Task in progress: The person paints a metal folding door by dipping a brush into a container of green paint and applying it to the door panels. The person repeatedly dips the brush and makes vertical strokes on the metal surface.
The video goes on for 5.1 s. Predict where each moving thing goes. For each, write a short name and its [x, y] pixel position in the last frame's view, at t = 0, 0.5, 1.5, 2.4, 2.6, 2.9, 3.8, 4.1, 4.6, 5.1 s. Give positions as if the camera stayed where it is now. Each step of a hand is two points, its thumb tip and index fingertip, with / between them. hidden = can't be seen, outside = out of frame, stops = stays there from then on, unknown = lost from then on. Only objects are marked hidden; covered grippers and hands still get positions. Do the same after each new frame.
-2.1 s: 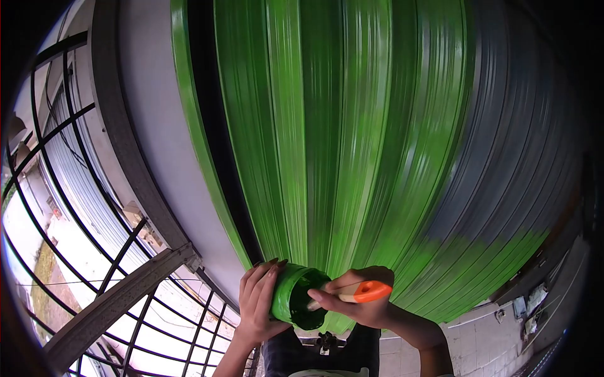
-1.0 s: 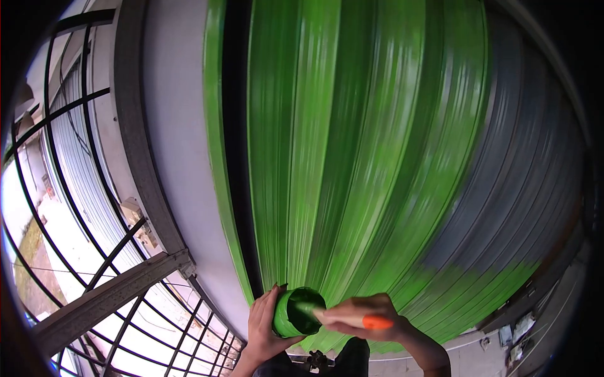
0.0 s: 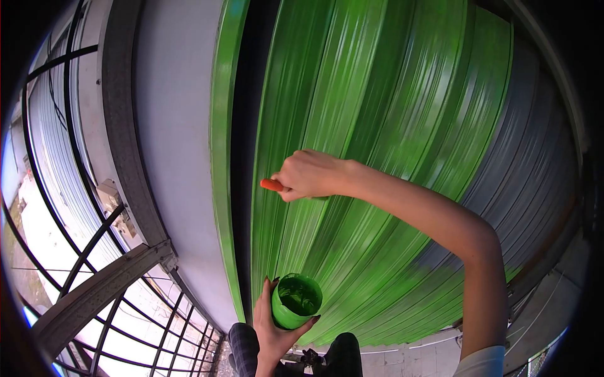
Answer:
green paint container: [296, 301] [301, 297] [298, 307] [293, 311] [290, 310] [294, 310] [301, 313] [298, 314] [301, 313] [296, 315]
paintbrush with orange-tipped handle: [297, 189] [291, 201] [285, 214] [277, 227] [285, 185] [280, 116] [292, 138] [286, 161] [292, 118] [292, 177]
left hand: [313, 317]/[265, 280] [317, 314]/[271, 277] [316, 324]/[267, 284] [311, 329]/[261, 288] [308, 328]/[258, 287] [309, 329]/[262, 287] [319, 332]/[270, 289] stops
right hand: [285, 185]/[300, 185] [279, 213]/[287, 208] [284, 214]/[292, 211] [271, 223]/[277, 224] [284, 185]/[290, 186] [273, 123]/[282, 121] [274, 147]/[286, 144] [287, 160]/[292, 160] [277, 127]/[283, 127] [295, 176]/[297, 175]

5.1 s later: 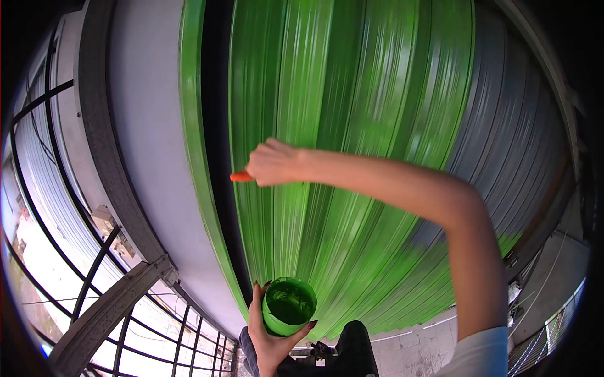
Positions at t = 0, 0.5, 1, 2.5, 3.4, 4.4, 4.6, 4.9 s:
green paint container: [289, 305] [302, 304] [316, 312] [329, 326] [334, 316] [349, 327] [347, 327] [329, 325]
paintbrush with orange-tipped handle: [267, 175] [300, 185] [309, 145] [403, 313] [424, 311] [402, 332] [421, 325] [383, 323]
left hand: [311, 323]/[256, 286] [319, 321]/[270, 283] [337, 331]/[284, 289] [335, 344]/[308, 304] [331, 333]/[316, 290] [343, 333]/[346, 311] [339, 335]/[341, 307] [335, 340]/[311, 303]
right hand: [270, 174]/[272, 173] [294, 200]/[302, 197] [304, 138]/[311, 135] [417, 312]/[410, 313] [448, 307]/[437, 310] [396, 336]/[401, 332] [419, 330]/[422, 328] [393, 331]/[386, 315]

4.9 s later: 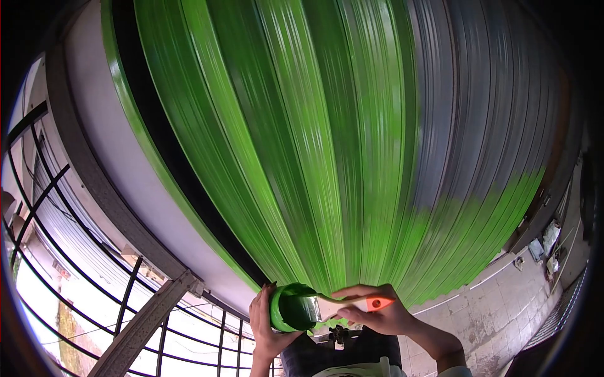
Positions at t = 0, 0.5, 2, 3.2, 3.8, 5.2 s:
green paint container: [293, 308] [312, 311] [303, 306] [301, 311] [299, 313] [291, 315]
paintbrush with orange-tipped handle: [330, 306] [349, 313] [329, 243] [328, 249] [322, 236] [317, 244]
left hand: [308, 323]/[267, 289] [322, 323]/[289, 294] [322, 318]/[281, 294] [321, 325]/[278, 297] [319, 327]/[274, 299] [312, 328]/[267, 301]
right hand: [343, 315]/[335, 297] [359, 316]/[350, 313] [333, 243]/[329, 244] [331, 249]/[328, 249] [323, 239]/[321, 239] [322, 244]/[318, 245]

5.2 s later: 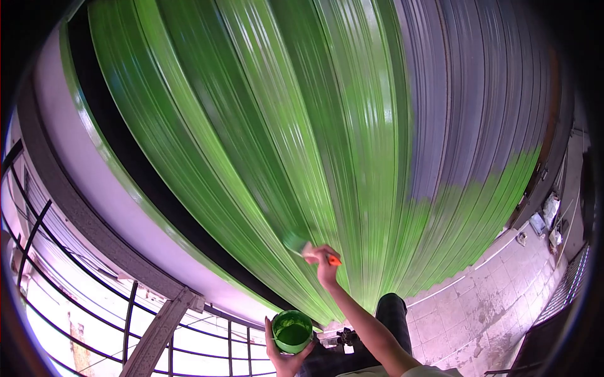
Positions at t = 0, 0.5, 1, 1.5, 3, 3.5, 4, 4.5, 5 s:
green paint container: [292, 332] [287, 327] [283, 336] [284, 340] [295, 330] [294, 330] [284, 330] [282, 333] [279, 336]
paintbrush with orange-tipped handle: [312, 252] [340, 306] [317, 340] [305, 344] [332, 329] [341, 319] [322, 255] [292, 213] [301, 230]
left hand: [315, 343]/[265, 320] [306, 335]/[259, 314] [293, 340]/[253, 327] [293, 340]/[255, 330] [309, 337]/[267, 320] [314, 338]/[264, 319] [309, 340]/[257, 320] [306, 343]/[257, 323] [304, 346]/[253, 325]
right hand: [318, 250]/[313, 252] [352, 301]/[346, 304] [310, 344]/[316, 338] [289, 349]/[307, 342] [340, 325]/[332, 326] [360, 320]/[349, 314] [331, 259]/[323, 255] [300, 219]/[295, 217] [306, 229]/[300, 229]

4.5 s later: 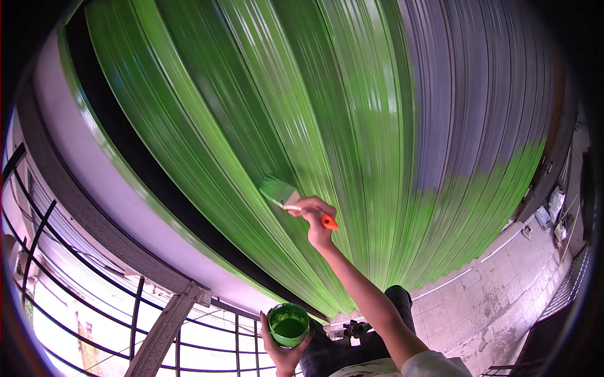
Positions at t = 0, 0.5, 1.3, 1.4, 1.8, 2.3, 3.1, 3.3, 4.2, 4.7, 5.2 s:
paintbrush with orange-tipped handle: [297, 204] [307, 221] [282, 170] [285, 184] [288, 193] [309, 227] [309, 197] [259, 92] [236, 103] [246, 134] [313, 241]
left hand: [312, 336]/[263, 315] [310, 338]/[259, 318] [315, 339]/[262, 318] [315, 340]/[263, 319] [311, 340]/[259, 320] [314, 341]/[259, 320] [311, 343]/[257, 321] [314, 340]/[259, 319] [315, 341]/[257, 318] [311, 341]/[255, 320] [309, 345]/[254, 324]
right hand: [305, 209]/[300, 207] [311, 219]/[305, 220] [288, 169]/[283, 172] [290, 186]/[285, 190] [285, 184]/[283, 191] [309, 214]/[306, 224] [307, 189]/[307, 199] [260, 79]/[257, 90] [234, 95]/[230, 109] [239, 119]/[242, 135] [315, 237]/[315, 246]

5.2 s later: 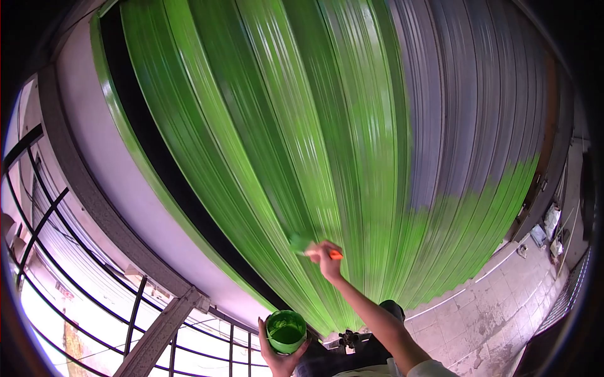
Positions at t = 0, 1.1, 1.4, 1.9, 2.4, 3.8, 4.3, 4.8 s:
green paint container: [286, 332] [285, 327] [287, 326] [293, 330] [288, 332] [288, 332] [292, 306] [292, 310]
paintbrush with orange-tipped handle: [315, 250] [314, 219] [282, 79] [288, 132] [291, 162] [285, 189] [337, 256] [306, 297]
left hand: [310, 343]/[258, 322] [307, 339]/[260, 317] [308, 336]/[261, 315] [314, 341]/[264, 317] [309, 343]/[259, 319] [307, 344]/[258, 320] [310, 320]/[259, 290] [310, 326]/[257, 291]
right hand: [317, 247]/[316, 254] [312, 213]/[311, 217] [285, 74]/[284, 82] [285, 120]/[286, 130] [292, 150]/[291, 159] [284, 183]/[283, 194] [348, 248]/[344, 252] [297, 306]/[301, 304]

